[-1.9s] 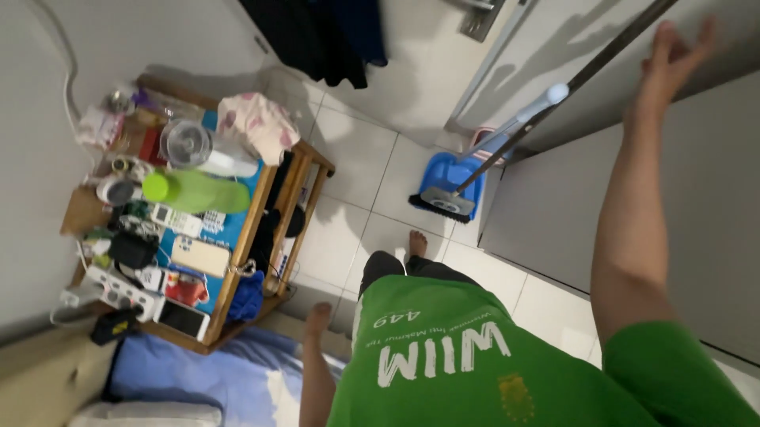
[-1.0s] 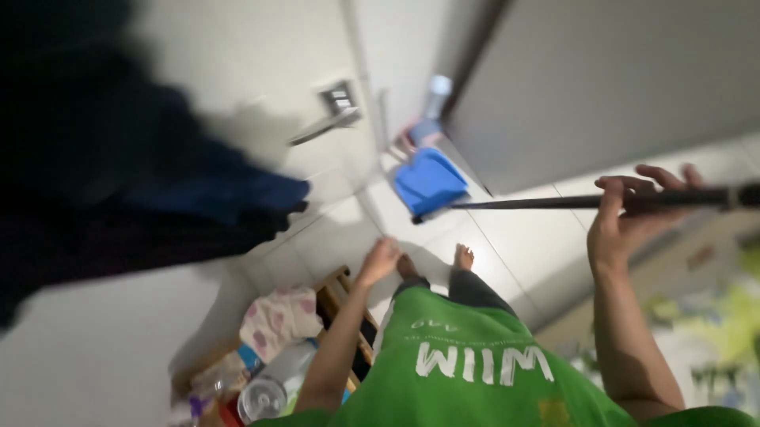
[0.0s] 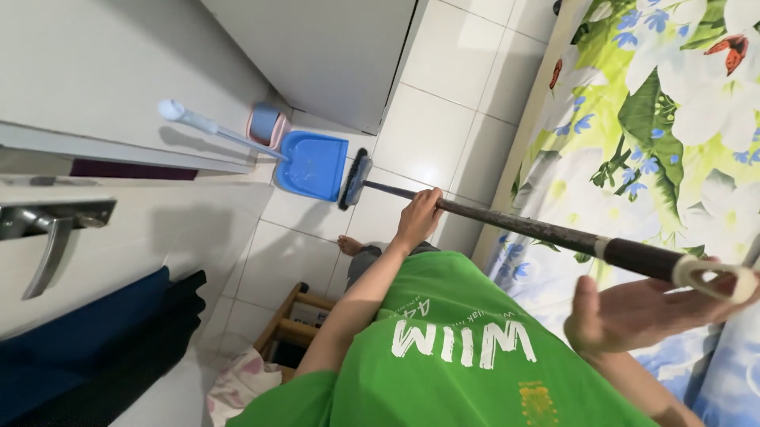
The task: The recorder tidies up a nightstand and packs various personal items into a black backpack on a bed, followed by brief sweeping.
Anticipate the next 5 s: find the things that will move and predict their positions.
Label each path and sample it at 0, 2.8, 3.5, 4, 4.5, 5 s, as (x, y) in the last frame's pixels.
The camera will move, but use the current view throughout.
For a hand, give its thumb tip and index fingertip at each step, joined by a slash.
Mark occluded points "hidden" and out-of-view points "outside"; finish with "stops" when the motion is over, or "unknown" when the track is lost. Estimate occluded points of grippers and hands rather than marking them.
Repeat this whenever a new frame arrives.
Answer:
broom with long dark handle: (481, 215) hidden hidden hidden (458, 190) (504, 213)
white door with metal lever handle: (107, 243) (107, 243) (107, 243) (107, 243) (107, 243) (72, 315)

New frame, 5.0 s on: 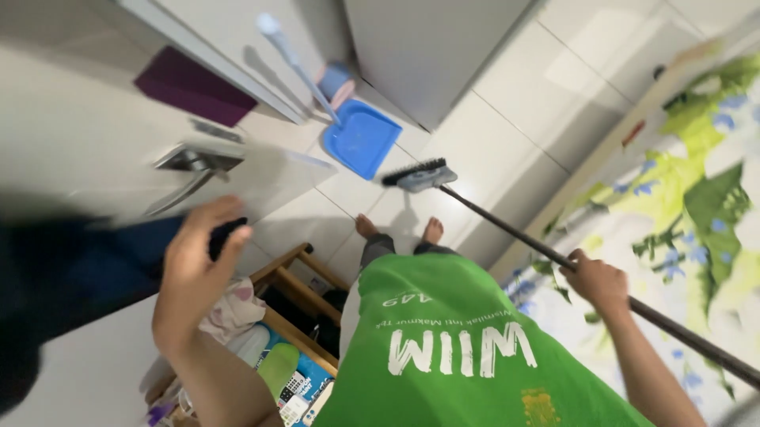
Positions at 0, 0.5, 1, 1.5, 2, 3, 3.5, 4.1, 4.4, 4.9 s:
broom with long dark handle: (534, 244) (594, 250) (510, 262) (490, 244) (535, 273) (483, 253) (478, 240) (460, 238) (486, 222) (538, 215)
white door with metal lever handle: (125, 178) (208, 175) (192, 171) (185, 170) (175, 164) (153, 181) (146, 181) (138, 190) (138, 202) (188, 261)
left hand: (253, 236)/(245, 208) (194, 206)/(186, 208) (198, 206)/(194, 208) (196, 203)/(189, 207) (212, 201)/(204, 202) (223, 205)/(211, 193) (223, 202)/(211, 190) (227, 207)/(214, 192) (243, 208)/(224, 201) (274, 235)/(241, 249)
right hand: (561, 269)/(574, 263) (616, 278)/(632, 289) (526, 276)/(535, 284) (517, 276)/(516, 284) (550, 298)/(561, 307) (509, 284)/(517, 290) (510, 283)/(516, 286) (491, 278)/(497, 281) (529, 272)/(537, 273) (606, 249)/(614, 248)

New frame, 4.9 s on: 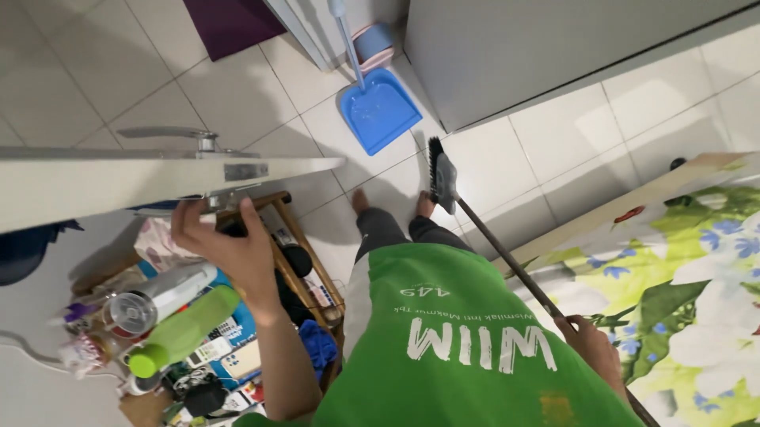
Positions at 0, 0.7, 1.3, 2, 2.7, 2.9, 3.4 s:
broom with long dark handle: (513, 263) (551, 261) (541, 254) (543, 267) (503, 227) (490, 214) (453, 193)
blue long-handled dustpan: (379, 109) (379, 109) (379, 109) (373, 104) (327, 131) (316, 131) (324, 137)
white door with metal lever handle: (154, 180) (111, 255) (130, 246) stops
left hand: (250, 200)/(210, 204) (279, 244)/(207, 282) (343, 64)/(281, 23) outside (227, 93)/(208, 90) (215, 112)/(197, 111) (203, 131)/(179, 136)
right hand: (558, 320)/(565, 321) (586, 302)/(606, 296) (582, 300)/(590, 297) (560, 295)/(575, 302) (522, 254)/(534, 261) (500, 233)/(512, 242) (460, 201)/(471, 202)

